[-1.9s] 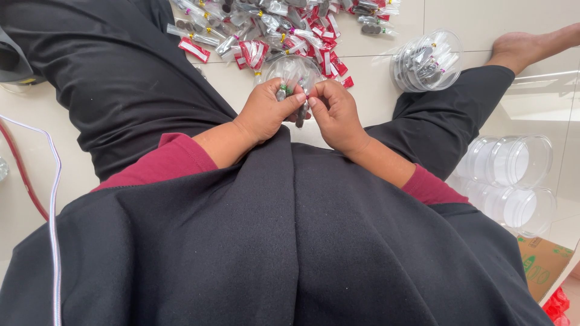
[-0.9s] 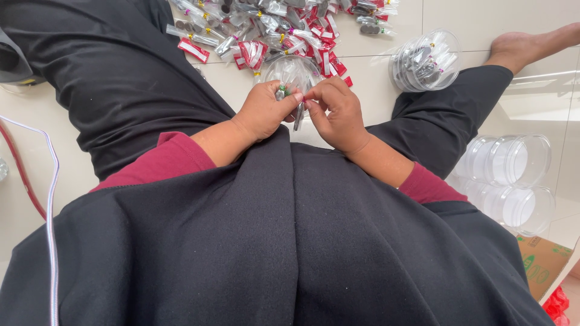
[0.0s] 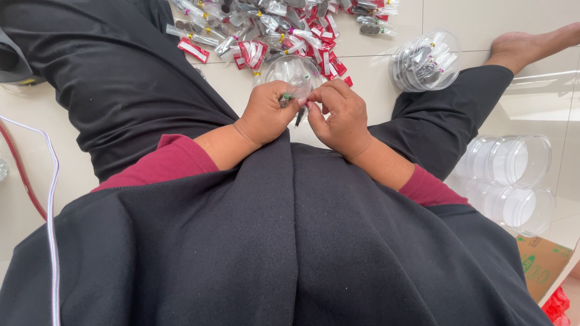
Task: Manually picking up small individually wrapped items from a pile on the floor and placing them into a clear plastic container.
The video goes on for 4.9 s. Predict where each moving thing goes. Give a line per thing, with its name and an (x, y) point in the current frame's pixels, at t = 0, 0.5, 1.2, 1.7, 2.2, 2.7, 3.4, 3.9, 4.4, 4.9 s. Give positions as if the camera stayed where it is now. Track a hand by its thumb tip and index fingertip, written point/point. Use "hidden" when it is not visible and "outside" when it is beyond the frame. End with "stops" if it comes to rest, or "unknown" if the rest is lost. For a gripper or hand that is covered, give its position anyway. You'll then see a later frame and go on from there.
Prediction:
clear wrapped packet with pink tie: (302, 107) (301, 100) (306, 106) (303, 109) (300, 117) (303, 120) (308, 117) (301, 105) (301, 103) (304, 101)
clear wrapped packet with green tie: (285, 99) (286, 100) (290, 105) (282, 90) (283, 96) (283, 106) (294, 116) (278, 94) (281, 92) (283, 96)
left hand: (302, 97)/(301, 100) (298, 98)/(296, 102) (303, 105)/(303, 104) (301, 97)/(298, 98) (303, 105)/(301, 105) (303, 111)/(298, 110) (300, 113)/(307, 109) (297, 97)/(290, 100) (301, 95)/(293, 96) (303, 101)/(297, 98)
right hand: (311, 101)/(311, 101) (306, 105)/(308, 101) (315, 104)/(314, 105) (312, 97)/(307, 96) (311, 105)/(309, 104) (313, 113)/(312, 116) (310, 112)/(304, 114) (309, 106)/(308, 98) stops

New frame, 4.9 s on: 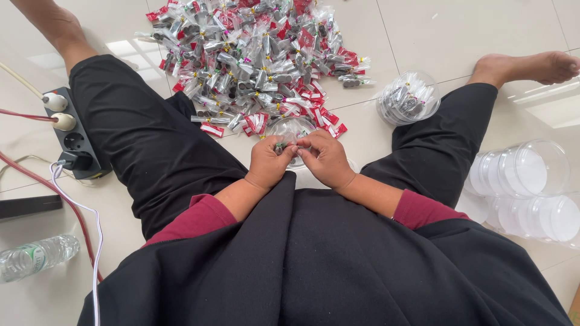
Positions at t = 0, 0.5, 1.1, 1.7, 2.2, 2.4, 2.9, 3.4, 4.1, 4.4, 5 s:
clear wrapped packet with pink tie: (296, 148) (295, 147) (294, 147) (296, 148) (295, 148) (296, 145) (306, 132) (302, 136) (304, 138) (303, 134) (298, 136)
clear wrapped packet with green tie: (279, 147) (282, 147) (282, 146) (276, 140) (274, 137) (275, 136) (270, 132) hidden hidden hidden (267, 134)
left hand: (297, 147)/(291, 146) (296, 148)/(291, 148) (297, 148)/(294, 147) (293, 144)/(289, 141) (289, 140)/(286, 144) (290, 139)/(287, 144) (288, 134)/(285, 134) (290, 160)/(296, 152) (288, 158)/(292, 140) (287, 153)/(292, 136) (280, 139)/(280, 134)
right hand: (300, 151)/(296, 142) (301, 153)/(298, 147) (302, 153)/(298, 148) (302, 155)/(300, 146) (301, 155)/(299, 149) (304, 155)/(303, 150) (320, 141)/(320, 134) (318, 140)/(317, 134) (312, 146)/(312, 136) (318, 140)/(315, 130) (311, 144)/(312, 129)

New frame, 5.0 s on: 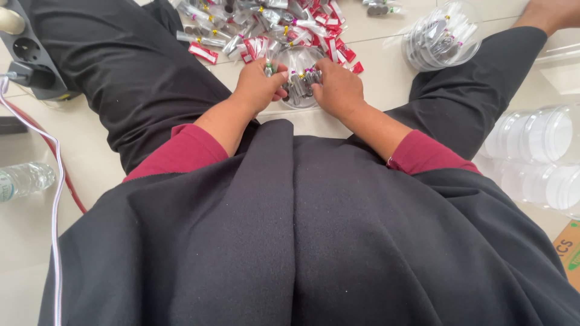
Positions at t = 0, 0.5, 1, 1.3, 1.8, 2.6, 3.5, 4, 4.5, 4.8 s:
clear wrapped packet with green tie: (268, 70) (268, 68) (267, 64) (270, 74) (284, 78) (293, 92) (305, 81) (304, 80) (303, 97) (300, 107)
clear wrapped packet with green tie: hidden hidden hidden (258, 60) (267, 64) (285, 82) (281, 73) (278, 71) (286, 79) (291, 86)
left hand: (284, 77)/(284, 71) (283, 75)/(284, 71) (282, 71)/(282, 67) (271, 69)/(280, 59) (284, 79)/(292, 64) (289, 97)/(306, 86) (303, 95)/(285, 86) (296, 88)/(298, 78) (296, 96)/(301, 94) (296, 105)/(304, 105)
right hand: (318, 86)/(321, 68) (322, 76)/(322, 73) (313, 90)/(302, 81) (313, 97)/(300, 90) (315, 91)/(307, 84) (309, 88)/(301, 80) (312, 82)/(308, 82) (313, 83)/(311, 81) (309, 86)/(308, 85) (317, 92)/(316, 92)

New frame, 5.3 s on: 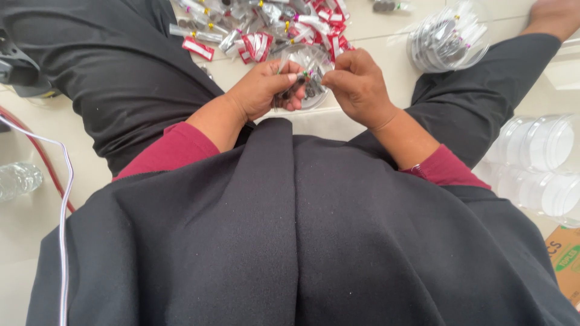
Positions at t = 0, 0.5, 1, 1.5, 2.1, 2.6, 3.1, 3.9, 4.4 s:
clear wrapped packet with green tie: (294, 86) (306, 88) (297, 83) (300, 82) (302, 87) (299, 88) (302, 90) (300, 83) (295, 89)
clear wrapped packet with green tie: (280, 69) (286, 84) (282, 81) (278, 80) (283, 88) (284, 89) (289, 85) (283, 81) (288, 74)
left hand: (295, 78)/(304, 76) (298, 91)/(304, 82) (300, 91)/(288, 81) (298, 94)/(294, 78) (301, 104)/(303, 68) (299, 100)/(303, 55) (305, 94)/(312, 86) (302, 87)/(305, 77) (296, 77)/(304, 74)
right hand: (327, 79)/(325, 82) (328, 80)/(326, 84) (330, 77)/(324, 74) (317, 81)/(313, 76) (318, 81)/(315, 58) (312, 86)/(311, 85) (309, 89)/(312, 91) (311, 79)/(314, 78) (318, 83)/(320, 89)

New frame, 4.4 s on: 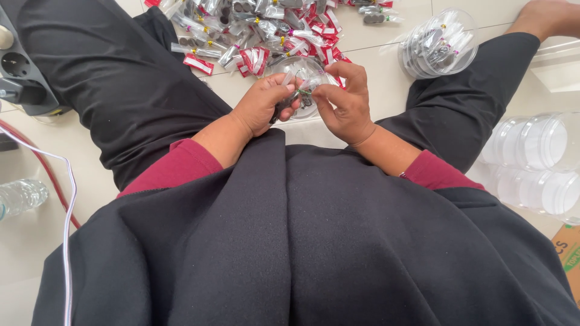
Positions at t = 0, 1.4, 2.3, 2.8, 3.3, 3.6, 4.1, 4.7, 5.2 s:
clear wrapped packet with green tie: (292, 98) (299, 102) (306, 113) (297, 103) (303, 101) (304, 103) (309, 116) (297, 102) (290, 87)
clear wrapped packet with green tie: (285, 83) (289, 96) (295, 105) (291, 96) (294, 96) (294, 100) (291, 99) (287, 97) (274, 84)
green twist tie: hidden hidden hidden hidden (316, 97) (318, 94) (325, 117) (307, 98) (313, 80)
left hand: (292, 86)/(300, 83) (296, 107)/(298, 96) (303, 120)/(309, 108) (298, 109)/(295, 100) (303, 107)/(307, 95) (305, 110)/(309, 85) (307, 126)/(316, 116) (292, 109)/(297, 97) (293, 90)/(299, 79)
right hand: (314, 91)/(316, 97) (312, 99)/(313, 94) (324, 99)/(322, 98) (312, 97)/(311, 96) (328, 96)/(327, 96) (329, 93)/(329, 93) (321, 103)/(320, 103) (316, 101)/(311, 99) (326, 81)/(327, 78)

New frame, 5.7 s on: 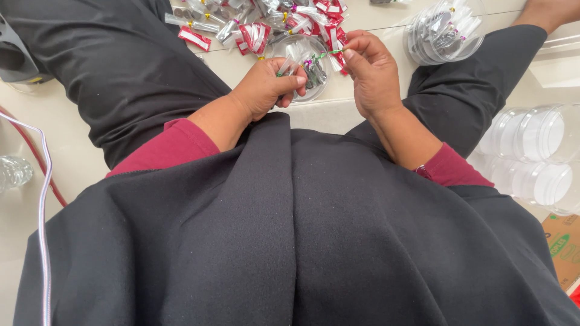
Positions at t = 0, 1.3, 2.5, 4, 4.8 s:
clear wrapped packet with green tie: (292, 74) (273, 55) (287, 49) (291, 47) (295, 60)
clear wrapped packet with green tie: (282, 70) (264, 49) (274, 53) (278, 51) (285, 59)
green twist tie: (331, 53) (332, 47) (307, 76) (309, 78) (308, 69)
left hand: (302, 81)/(303, 79) (286, 54)/(287, 53) (297, 66)/(291, 65) (299, 67)/(297, 60) (299, 67)/(298, 65)
right hand: (348, 56)/(348, 50) (350, 55)/(352, 51) (313, 83)/(311, 82) (318, 85)/(315, 80) (313, 79)/(314, 83)

